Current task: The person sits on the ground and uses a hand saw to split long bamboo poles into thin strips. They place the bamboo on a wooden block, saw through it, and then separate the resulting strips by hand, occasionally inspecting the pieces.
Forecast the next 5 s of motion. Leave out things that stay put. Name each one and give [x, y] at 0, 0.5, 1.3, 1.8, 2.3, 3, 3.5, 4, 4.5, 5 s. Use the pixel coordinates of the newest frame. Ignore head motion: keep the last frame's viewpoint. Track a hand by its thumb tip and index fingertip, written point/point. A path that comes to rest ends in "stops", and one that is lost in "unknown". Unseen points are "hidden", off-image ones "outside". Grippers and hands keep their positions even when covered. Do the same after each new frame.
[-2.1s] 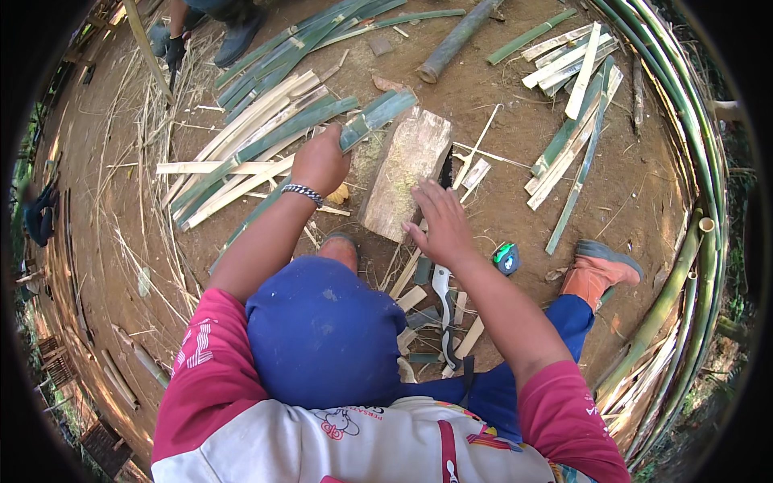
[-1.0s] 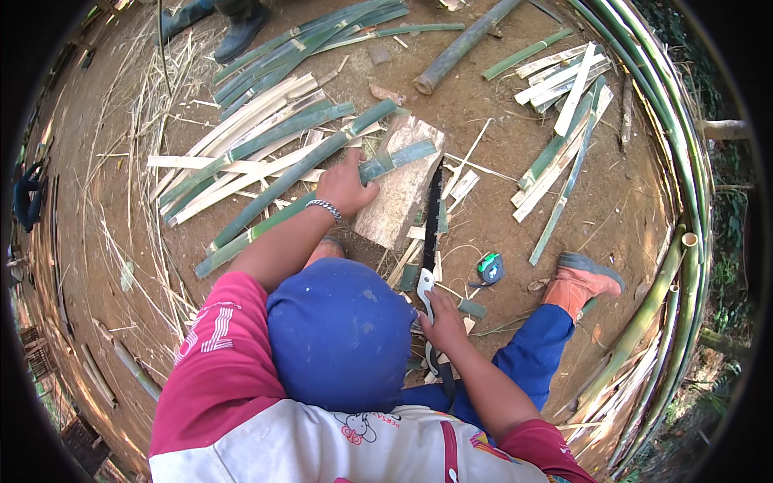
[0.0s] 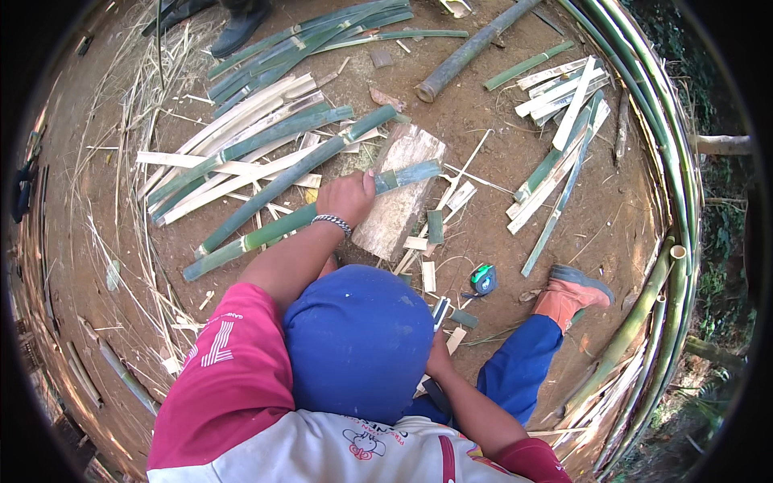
hand saw with white and gray handle: [441, 308] [426, 278] [417, 227] [415, 219] [403, 183] [430, 276] [431, 286] [422, 252] [411, 210] [403, 184]
right hand: [416, 342]/[426, 328] [430, 332]/[434, 307] [426, 285]/[439, 274] [425, 281]/[440, 276] [419, 260]/[436, 254] [429, 318]/[446, 305] [431, 316]/[447, 308] [429, 306]/[445, 299] [422, 278]/[440, 270] [417, 256]/[433, 250]

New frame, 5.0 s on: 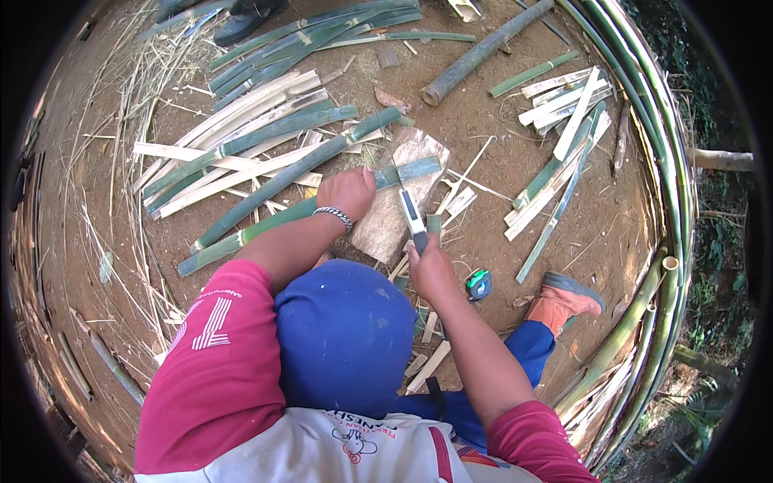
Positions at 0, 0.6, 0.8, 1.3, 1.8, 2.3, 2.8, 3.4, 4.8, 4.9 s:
hand saw with white and gray handle: [402, 187] [407, 220] [416, 245] [408, 210] [399, 179] [397, 175] [400, 205] [419, 284] [442, 269] [442, 269]
blue-green bamboo strip: [307, 208] [303, 210] [304, 210] [307, 209] [308, 207] [307, 206] [302, 209] [302, 210] [286, 218] [286, 218]
short green bamboo offcut: hidden hidden hidden hidden hidden hidden hidden hidden [414, 179] [429, 208]
left hand: [368, 172]/[361, 184] [365, 172]/[358, 184] [364, 175]/[357, 187] [367, 170]/[359, 183] [368, 170]/[360, 185] [366, 170]/[359, 183] [365, 170]/[357, 182] [363, 167]/[355, 181] [267, 244]/[261, 215] [259, 246]/[254, 220]
right hand: [413, 259]/[430, 252] [414, 287]/[430, 275] [419, 302]/[434, 292] [415, 280]/[432, 270] [411, 253]/[426, 248] [409, 251]/[425, 244] [410, 271]/[426, 265] [422, 320]/[438, 313] [426, 199]/[424, 172] [432, 230]/[434, 203]

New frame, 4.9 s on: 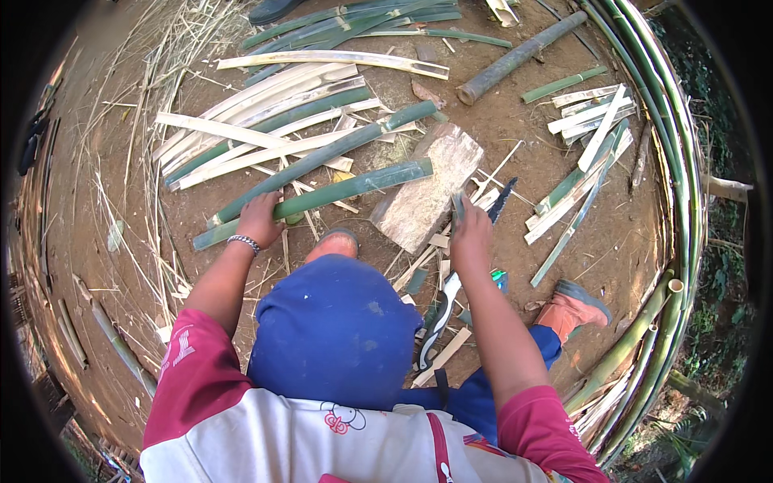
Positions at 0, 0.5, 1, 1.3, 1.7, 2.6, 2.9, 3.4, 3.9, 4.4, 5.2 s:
blue-green bamboo strip: [312, 199] [293, 184] [290, 103] [359, 135] [474, 124] [422, 132] [427, 136] [434, 140] [435, 141] outside [618, 263]
green bamboo strip with pale inside: [601, 128] [601, 128] [601, 128] [601, 128] [601, 128] [601, 128] [601, 128] [604, 131] [584, 183] [546, 199] [654, 229]
short green bamboo offcut: [458, 204] [455, 260] stops
left hand: [281, 224]/[279, 198] [257, 207]/[258, 188] [242, 152]/[237, 128] [316, 184]/[309, 173] [382, 199]/[377, 182] [378, 219]/[369, 198] [379, 217]/[368, 195] [381, 220]/[370, 198] [373, 205]/[363, 185] [421, 56]/[404, 24] [642, 318]/[600, 272]
right hand: [458, 226]/[463, 200] [437, 326]/[452, 303] [436, 318]/[453, 301] [466, 294]/[481, 284] [503, 276]/[511, 274] [558, 161]/[572, 158] [553, 160]/[565, 158] [559, 155]/[564, 155] [525, 240]/[519, 240] [488, 236]/[485, 227] [481, 370]/[510, 348]

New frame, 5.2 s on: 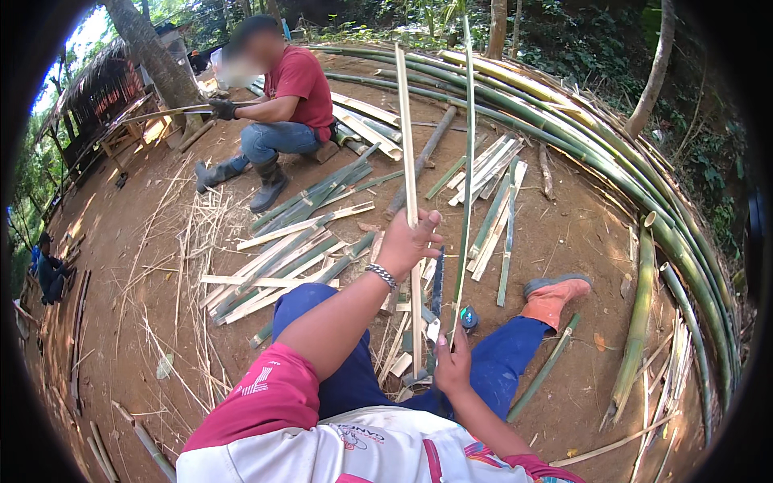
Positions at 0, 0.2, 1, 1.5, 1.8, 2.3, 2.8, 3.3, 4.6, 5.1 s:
green bamboo strip with pale inside: [469, 187] [432, 188] [406, 186] [409, 198] [409, 206] [412, 204] [414, 203] [426, 209] [412, 200] [411, 203]
left hand: [440, 210]/[430, 220] [449, 220]/[433, 227] [426, 203]/[423, 213] [432, 213]/[422, 218] [431, 209]/[424, 214] [432, 210]/[423, 205] [432, 206]/[422, 198] [444, 213]/[434, 199] [430, 203]/[424, 195] [431, 206]/[425, 196]
right hand: [443, 335]/[454, 313] [431, 343]/[442, 319] [421, 329]/[427, 306] [422, 329]/[430, 306] [416, 329]/[429, 301] [422, 307]/[439, 286] [437, 324]/[426, 323] [438, 313]/[429, 312] [415, 323]/[413, 313] [425, 315]/[416, 322]

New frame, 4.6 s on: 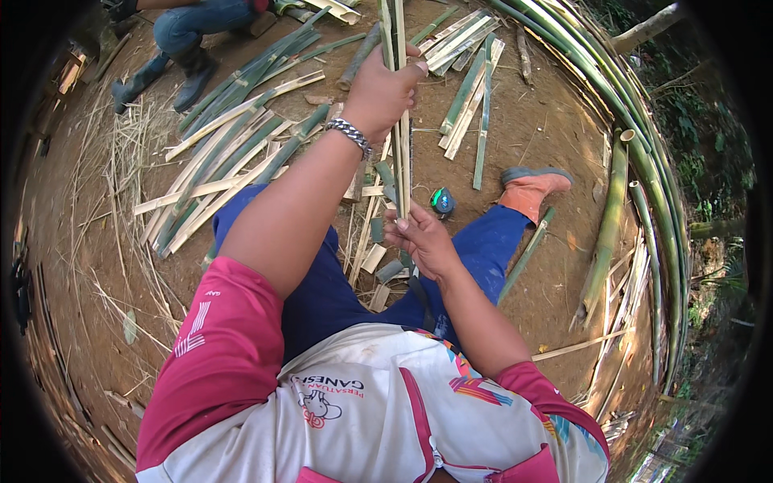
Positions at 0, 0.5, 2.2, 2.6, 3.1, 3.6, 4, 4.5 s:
blue-green bamboo strip: [391, 63] [389, 69] [435, 33] [452, 35] [542, 79] [555, 94] [560, 103] [535, 127]
green bamboo strip with pale inside: [401, 63] [400, 68] [456, 28] [483, 19] [603, 88] [610, 111] [609, 118] [596, 137]
left hand: [429, 69]/[418, 58] [431, 73]/[418, 60] [447, 132]/[435, 128] [447, 142]/[436, 129] [442, 177]/[439, 159] [442, 184]/[440, 166] [438, 184]/[434, 169] [457, 198]/[452, 152]
right hand: [399, 221]/[392, 206] [409, 210]/[398, 217] [400, 226]/[393, 230] [441, 181]/[436, 177] [598, 59]/[602, 60] [600, 88]/[606, 84] [601, 106]/[601, 108] [555, 120]/[558, 122]

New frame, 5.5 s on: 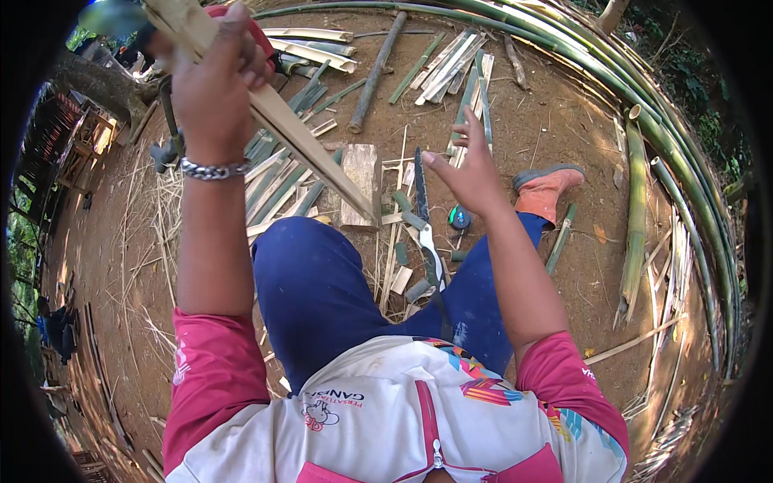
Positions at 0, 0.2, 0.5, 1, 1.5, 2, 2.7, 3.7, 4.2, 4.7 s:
hand saw with white and gray handle: [425, 227] [425, 227] [426, 229] [433, 234] [437, 209] [393, 221] [395, 223] [354, 176] [371, 196] [400, 225]
blue-green bamboo strip: [266, 115] [230, 127] [292, 160] [247, 213] stops
green bamboo strip with pale inside: [275, 109] [248, 122] [307, 146] [300, 227] [304, 227] stops
left hand: [248, 13]/[259, 41] [271, 39]/[265, 54] [312, 154]/[305, 151] [329, 207]/[328, 202] [332, 203]/[332, 201] stops
right hand: [428, 160]/[469, 117] [445, 191]/[468, 174] [429, 256]/[442, 244] [439, 279]/[451, 267] [444, 265]/[448, 256] [415, 267]/[419, 253] [415, 257]/[418, 245] [387, 223]/[392, 215] [402, 244]/[408, 236] [414, 254]/[417, 248]

